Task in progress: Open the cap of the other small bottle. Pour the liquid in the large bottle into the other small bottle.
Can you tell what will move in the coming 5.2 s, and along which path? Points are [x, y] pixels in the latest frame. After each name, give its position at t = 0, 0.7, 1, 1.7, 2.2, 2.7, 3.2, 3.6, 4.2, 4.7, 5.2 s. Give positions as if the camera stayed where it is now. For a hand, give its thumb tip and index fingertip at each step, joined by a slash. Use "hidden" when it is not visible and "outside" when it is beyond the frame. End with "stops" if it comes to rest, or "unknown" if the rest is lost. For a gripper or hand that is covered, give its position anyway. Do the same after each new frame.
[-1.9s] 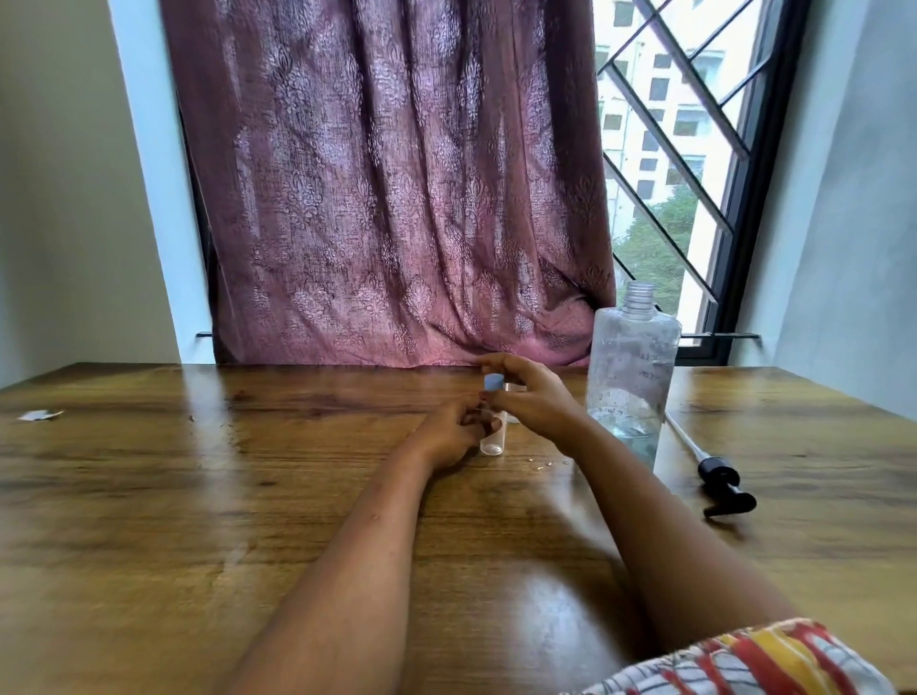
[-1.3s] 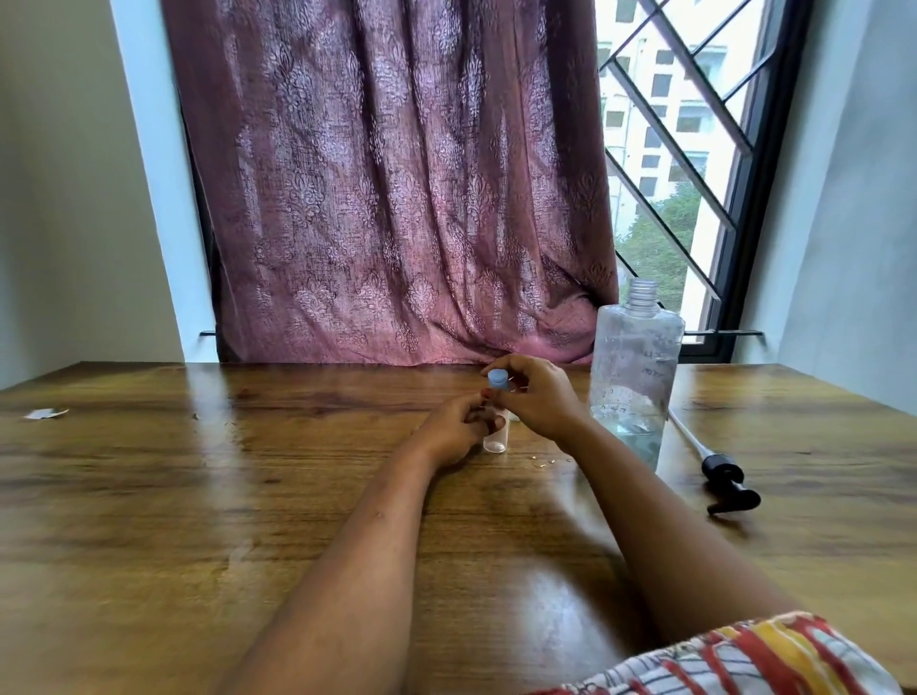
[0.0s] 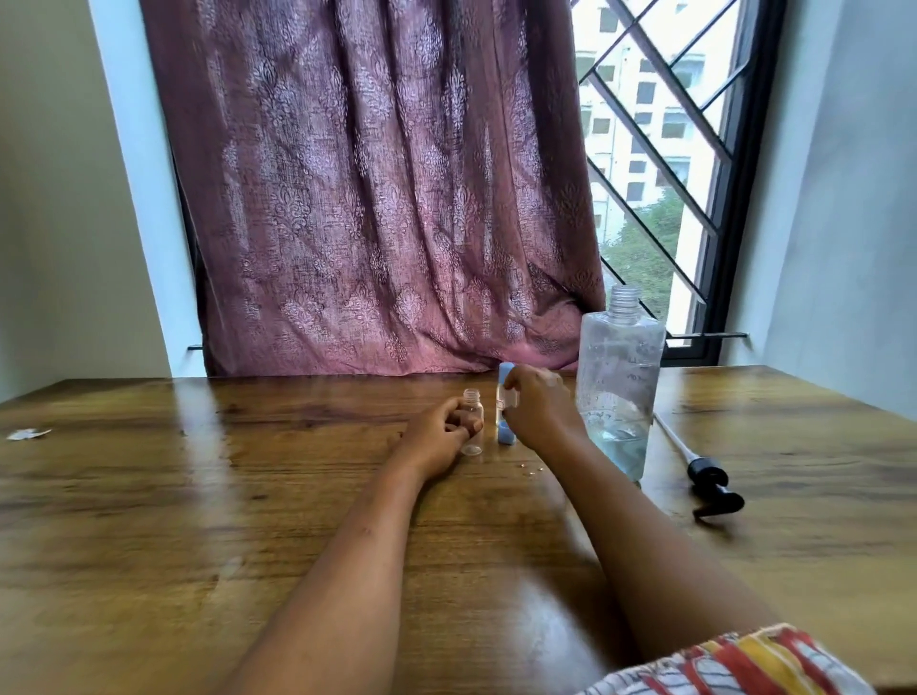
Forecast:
large clear plastic bottle: [618, 388] [616, 384] [601, 384] [582, 396] [578, 397] [574, 395] [576, 391] stops
right hand: [515, 401]/[509, 384] [574, 346]/[670, 318] [558, 362]/[634, 328] [551, 407]/[552, 340] [564, 409]/[536, 349] [561, 412]/[525, 354] [563, 412]/[526, 358] stops

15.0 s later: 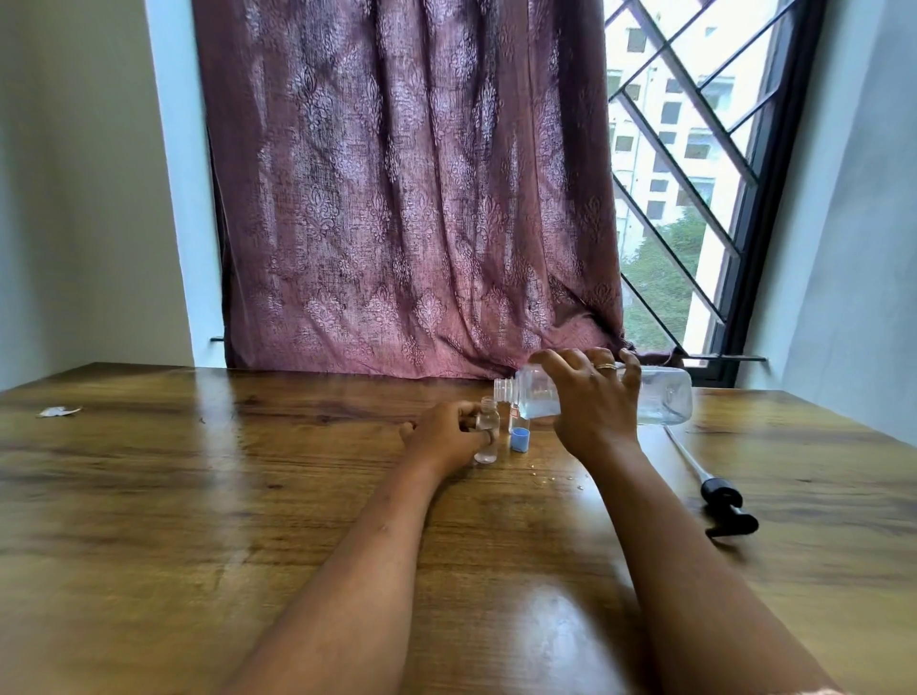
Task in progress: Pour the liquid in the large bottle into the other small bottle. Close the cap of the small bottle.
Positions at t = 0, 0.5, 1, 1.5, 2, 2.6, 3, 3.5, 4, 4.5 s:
small blue cap: [520, 440] [520, 440] [520, 440] [520, 440] [520, 440] [520, 440] [516, 422] [510, 399] [488, 397] [489, 397]
large clear plastic bottle: [596, 393] [596, 394] [592, 397] [574, 378] [583, 390] stops
left hand: [495, 424]/[483, 401] [494, 425]/[484, 402] [494, 425]/[484, 402] [499, 424]/[484, 401] [498, 424]/[485, 398] [486, 420]/[472, 399] [486, 420]/[473, 398] [485, 420]/[475, 400] [499, 429]/[498, 422] [496, 430]/[497, 420]
right hand: [565, 404]/[535, 353] [567, 404]/[535, 353] [571, 403]/[543, 349] [539, 363]/[606, 309] [556, 372]/[623, 318] [527, 399]/[514, 400] [516, 445]/[505, 435] [507, 405]/[506, 391] [492, 401]/[477, 380] [490, 412]/[489, 385]

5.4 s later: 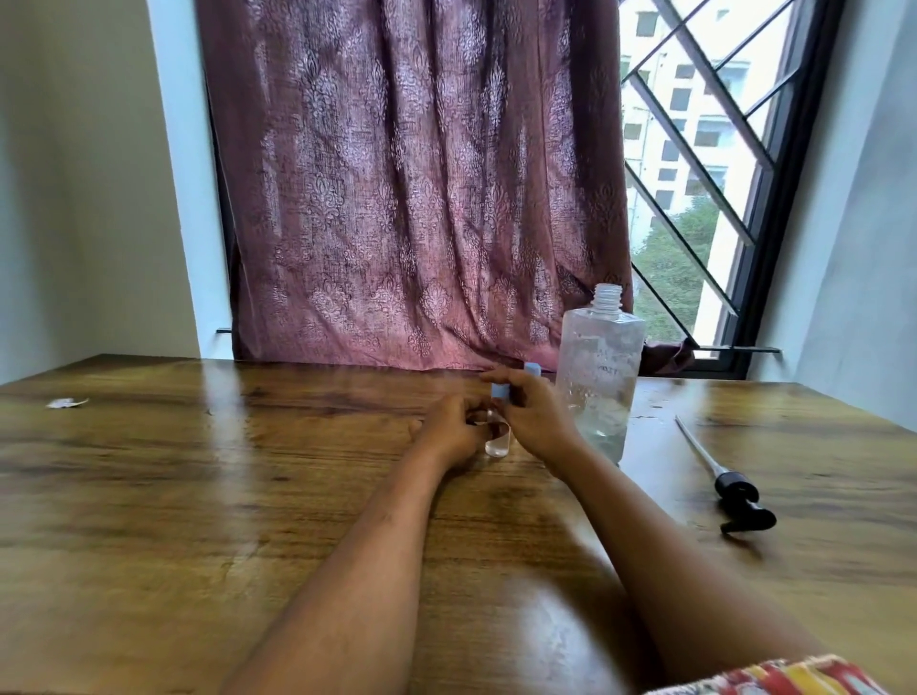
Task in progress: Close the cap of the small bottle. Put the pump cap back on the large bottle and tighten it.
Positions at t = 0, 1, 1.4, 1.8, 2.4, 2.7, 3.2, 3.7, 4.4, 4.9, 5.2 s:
small clear bottle: [497, 428] [481, 408] [472, 412] [468, 413] [454, 409] stops
small blue cap: [500, 390] [483, 377] [476, 381] [471, 381] [456, 380] stops
small clear bottle with blue cap: [530, 393] [530, 393] [530, 393] [530, 393] [530, 393] [518, 394] [497, 396] [490, 399] stops
black pump cap with tube: [736, 492] [736, 492] [736, 492] [736, 492] [736, 492] [736, 492] [736, 492] [736, 492] [701, 508] [712, 325] [749, 230]
left hand: [514, 431]/[510, 413] [469, 416]/[438, 367] [457, 417]/[453, 397] [470, 418]/[457, 401] [457, 415]/[450, 400] [463, 416]/[446, 402] [453, 419]/[442, 406] [463, 420]/[433, 392] [565, 425]/[515, 366] [617, 421]/[534, 352] [644, 437]/[546, 351]
right hand: [498, 408]/[479, 379] [480, 407]/[489, 384] [469, 414]/[466, 406] [449, 409]/[471, 393] [472, 417]/[455, 394] [512, 383]/[517, 346] [494, 402]/[503, 386] [503, 411]/[507, 368] [696, 480]/[668, 473] [696, 351]/[684, 309] [704, 241]/[718, 221]

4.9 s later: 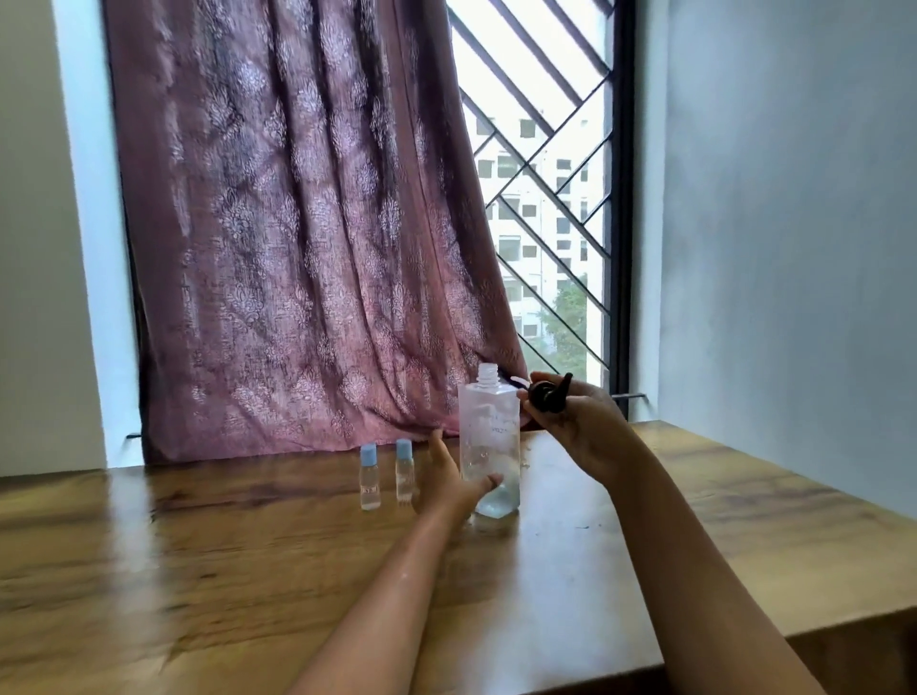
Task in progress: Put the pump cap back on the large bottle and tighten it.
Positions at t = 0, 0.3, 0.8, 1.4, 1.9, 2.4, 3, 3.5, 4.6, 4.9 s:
black pump cap with tube: [546, 396] [553, 331] [569, 261] [498, 302] [481, 364] [483, 364] [494, 363] [493, 365] [494, 367] [486, 369]
left hand: [503, 475]/[436, 426] [526, 485]/[446, 424] [505, 487]/[440, 430] [510, 490]/[445, 426] [508, 486]/[446, 424] [515, 487]/[459, 425] [526, 495]/[475, 427] [524, 497]/[473, 429] [521, 495]/[466, 426] [520, 494]/[460, 426]
right hand: [541, 414]/[528, 385] [532, 338]/[537, 325] [552, 253]/[559, 259] [481, 301]/[498, 289] [466, 377]/[483, 361] [477, 369]/[494, 367] [484, 364]/[488, 359] [481, 369]/[487, 363] [485, 371]/[501, 367] [490, 366]/[481, 360]

